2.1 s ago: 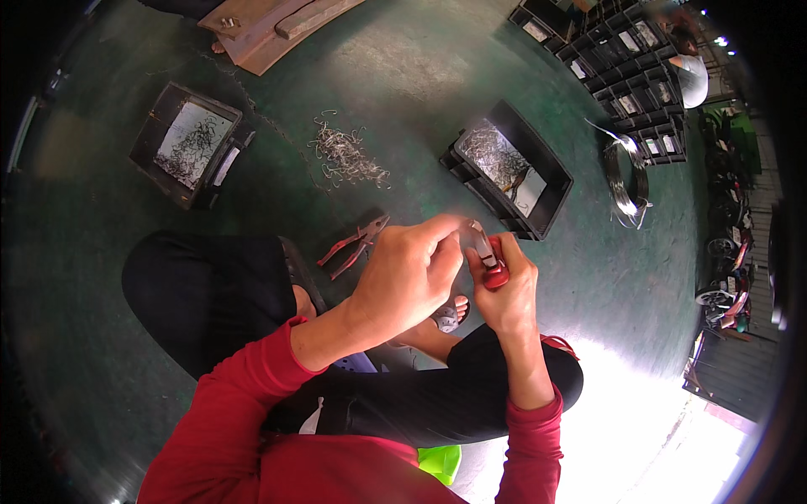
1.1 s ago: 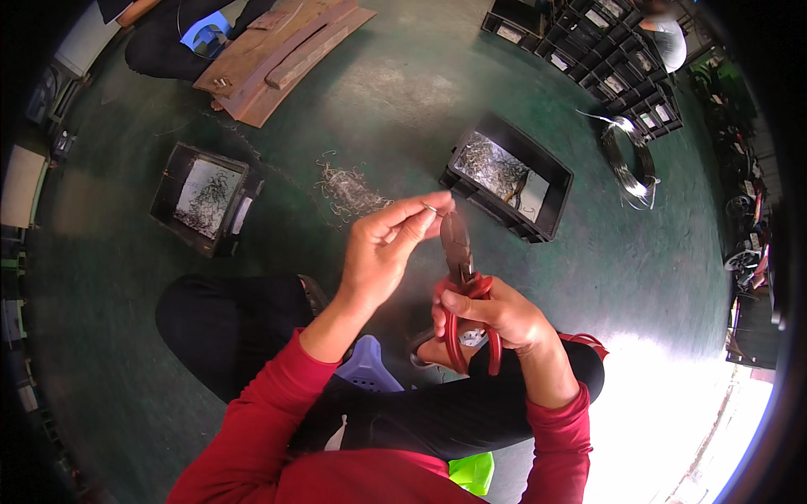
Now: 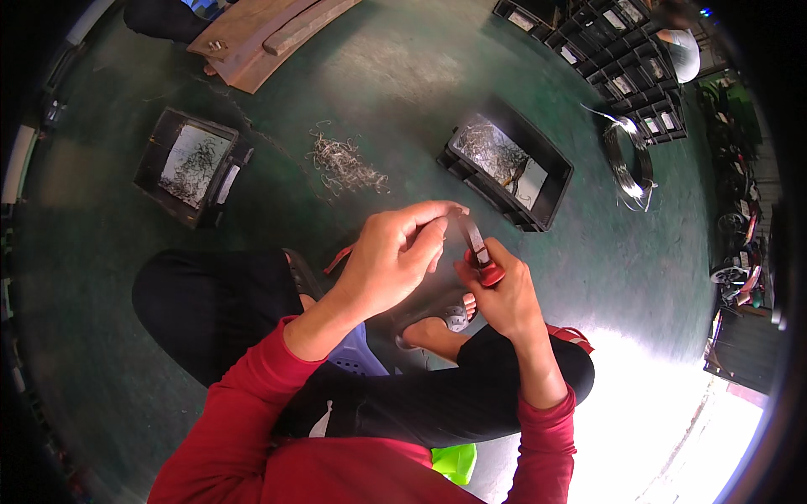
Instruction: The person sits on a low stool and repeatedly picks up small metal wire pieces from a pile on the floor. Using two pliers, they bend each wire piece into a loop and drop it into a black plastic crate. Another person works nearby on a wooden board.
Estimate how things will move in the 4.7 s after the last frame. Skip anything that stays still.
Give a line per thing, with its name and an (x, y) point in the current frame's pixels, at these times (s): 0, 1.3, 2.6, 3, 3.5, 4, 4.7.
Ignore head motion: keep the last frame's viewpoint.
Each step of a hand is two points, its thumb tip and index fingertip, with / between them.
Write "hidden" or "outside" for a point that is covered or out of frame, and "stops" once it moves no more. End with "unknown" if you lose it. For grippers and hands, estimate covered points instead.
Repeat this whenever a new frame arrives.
red-handled pliers: (482, 257) (486, 294) (479, 310) (475, 311) (508, 246) (471, 248) (474, 253)
small metal wire hook: (455, 213) (451, 191) hidden hidden hidden hidden hidden
small metal wire hook: hidden hidden hidden hidden (426, 156) (438, 181) (442, 202)
left hand: (442, 224)/(459, 214) (441, 205)/(437, 203) (385, 187)/(384, 184) (382, 170)/(382, 162) (421, 160)/(428, 164) (426, 180)/(443, 182) (436, 202)/(448, 202)
right hand: (459, 268)/(477, 263) (503, 306)/(510, 293) (497, 314)/(500, 292) (488, 316)/(494, 302) (502, 275)/(513, 261) (454, 278)/(462, 270) (456, 280)/(465, 272)

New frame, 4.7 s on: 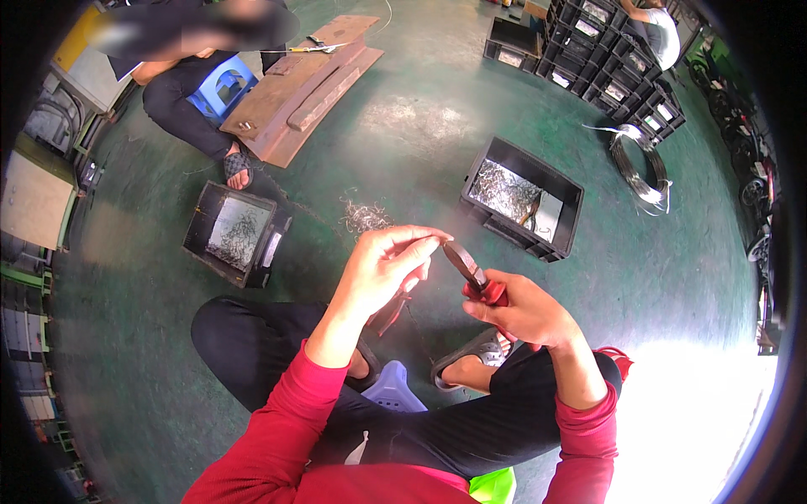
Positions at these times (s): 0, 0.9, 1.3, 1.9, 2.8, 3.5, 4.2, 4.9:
small metal wire hook: (443, 241) (452, 249) (455, 250) (454, 252) (423, 211) (438, 236) (450, 244) (448, 232)
left hand: (433, 241)/(446, 239) (442, 254)/(464, 246) (442, 258)/(461, 247) (441, 259)/(456, 250) (421, 218)/(435, 212) (406, 209)/(433, 205) (436, 251)/(448, 246) (434, 244)/(442, 229)
right hand: (465, 305)/(476, 300) (472, 301)/(493, 298) (472, 295)/(491, 292) (471, 284)/(489, 282) (453, 306)/(444, 309) (463, 297)/(477, 288) (464, 312)/(474, 307) (465, 304)/(472, 300)

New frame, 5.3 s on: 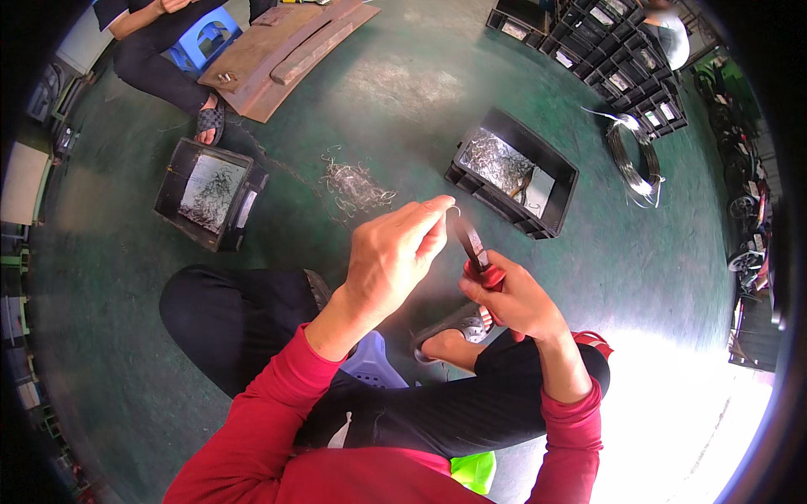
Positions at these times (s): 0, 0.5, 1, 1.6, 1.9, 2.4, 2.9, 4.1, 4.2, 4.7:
red-handled pliers: (479, 260) (488, 256) (492, 249) (479, 257) (480, 261) (487, 261) (486, 257) (475, 337) (473, 335) (470, 322)
small metal wire hook: (455, 208) (452, 214) (449, 217) (447, 215) (448, 220) (454, 226) (452, 224) hidden hidden hidden
left hand: (435, 217)/(447, 199) (442, 220)/(453, 209) (439, 218)/(454, 218) (441, 220)/(465, 217) (443, 224)/(467, 223) (448, 231)/(470, 230) (449, 230)/(469, 226) (315, 210)/(317, 207) (311, 208)/(312, 205) (298, 206)/(296, 195)
right hand: (462, 285)/(472, 280) (481, 267)/(499, 259) (503, 272)/(511, 247) (468, 280)/(477, 271) (469, 285)/(481, 278) (469, 268)/(490, 265) (472, 261)/(490, 256) (496, 341)/(487, 318) (493, 336)/(484, 314) (485, 320)/(477, 301)

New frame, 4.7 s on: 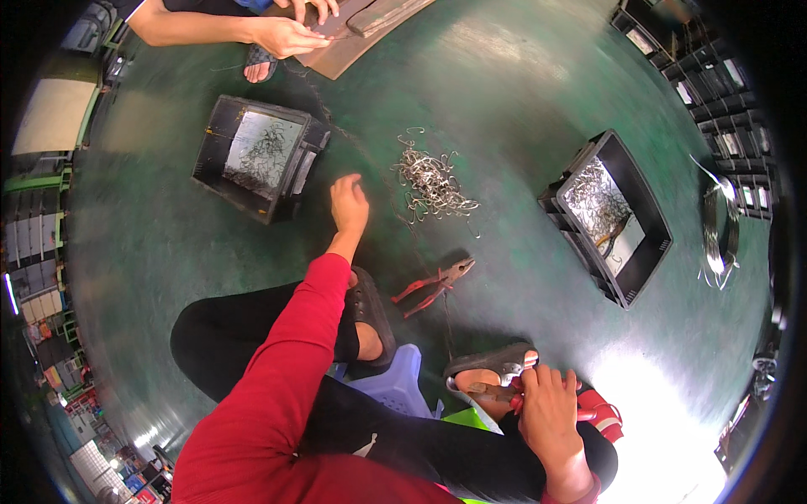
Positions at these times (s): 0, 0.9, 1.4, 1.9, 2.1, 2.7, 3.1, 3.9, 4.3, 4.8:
red-handled pliers: (511, 398) (500, 414) (496, 421) (496, 423) (495, 423) (498, 415) (524, 369) (524, 380) (506, 397) (522, 384)
small metal wire hook: hidden hidden hidden hidden hidden hidden hidden (549, 309) (529, 330) (538, 335)
left hand: (360, 188)/(360, 175) (430, 176)/(426, 167) (433, 173)/(432, 159) (457, 202)/(455, 197) (467, 203)/(463, 192) (462, 182)/(457, 181) (440, 180)/(436, 175) (522, 305)/(532, 293) (508, 316)/(522, 306) (517, 334)/(529, 322)
right hand: (525, 401)/(527, 381) (520, 419)/(522, 405) (514, 427)/(519, 410) (513, 429)/(518, 413) (512, 429)/(518, 411) (512, 419)/(524, 405) (536, 384)/(543, 367) (496, 408)/(475, 383) (484, 427)/(457, 405) (492, 413)/(473, 395)

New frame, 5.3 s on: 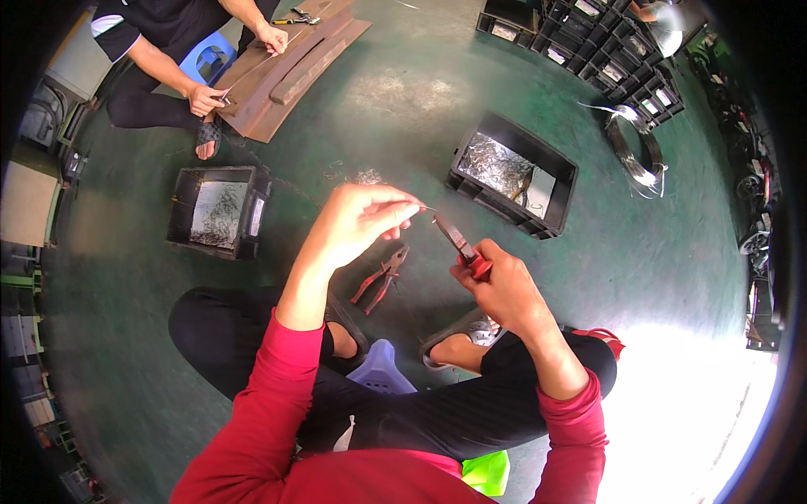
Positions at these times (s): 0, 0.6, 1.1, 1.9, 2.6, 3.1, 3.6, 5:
red-handled pliers: (468, 253) (471, 262) (472, 262) (483, 260) (477, 263) (483, 265) stops
small metal wire hook: (430, 209) (439, 219) (439, 218) (443, 226) (443, 222) (448, 231) (447, 233) (455, 235)
left hand: (411, 206)/(416, 214) (427, 223)/(443, 217) (425, 221)/(440, 218) (428, 229)/(450, 225) (429, 226)/(456, 222) (435, 236)/(456, 241) (435, 238)/(451, 248) (443, 242)/(463, 227)
right hand: (456, 270)/(475, 264) (459, 284)/(470, 275) (459, 285)/(469, 278) (479, 266)/(494, 255) (461, 284)/(473, 277) (465, 277)/(481, 275) (466, 276)/(483, 275) (467, 268)/(482, 265)

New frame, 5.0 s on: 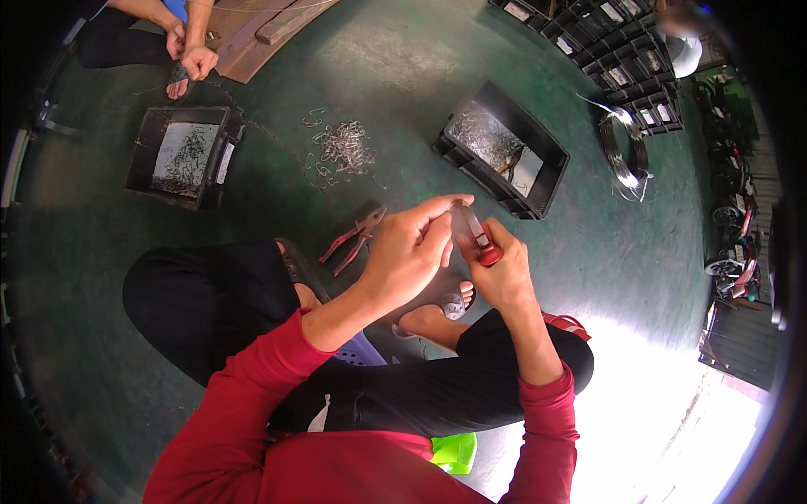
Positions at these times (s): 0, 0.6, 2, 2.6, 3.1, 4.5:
red-handled pliers: (483, 242) (470, 237) (471, 260) (468, 300) (468, 287) (467, 242)
small metal wire hook: (455, 207) (424, 165) (432, 174) hidden hidden hidden
small metal wire hook: hidden (318, 110) (318, 110) (318, 110) (324, 107) (488, 191)
left hand: (448, 214)/(469, 200) (429, 178)/(439, 168) (430, 169)/(427, 167) (345, 131)/(344, 129) (320, 113)/(317, 111) (446, 181)/(445, 172)
right hand: (460, 242)/(476, 241) (453, 264)/(455, 257) (483, 273)/(492, 260) (484, 308)/(487, 291) (482, 292)/(482, 276) (446, 266)/(435, 251)

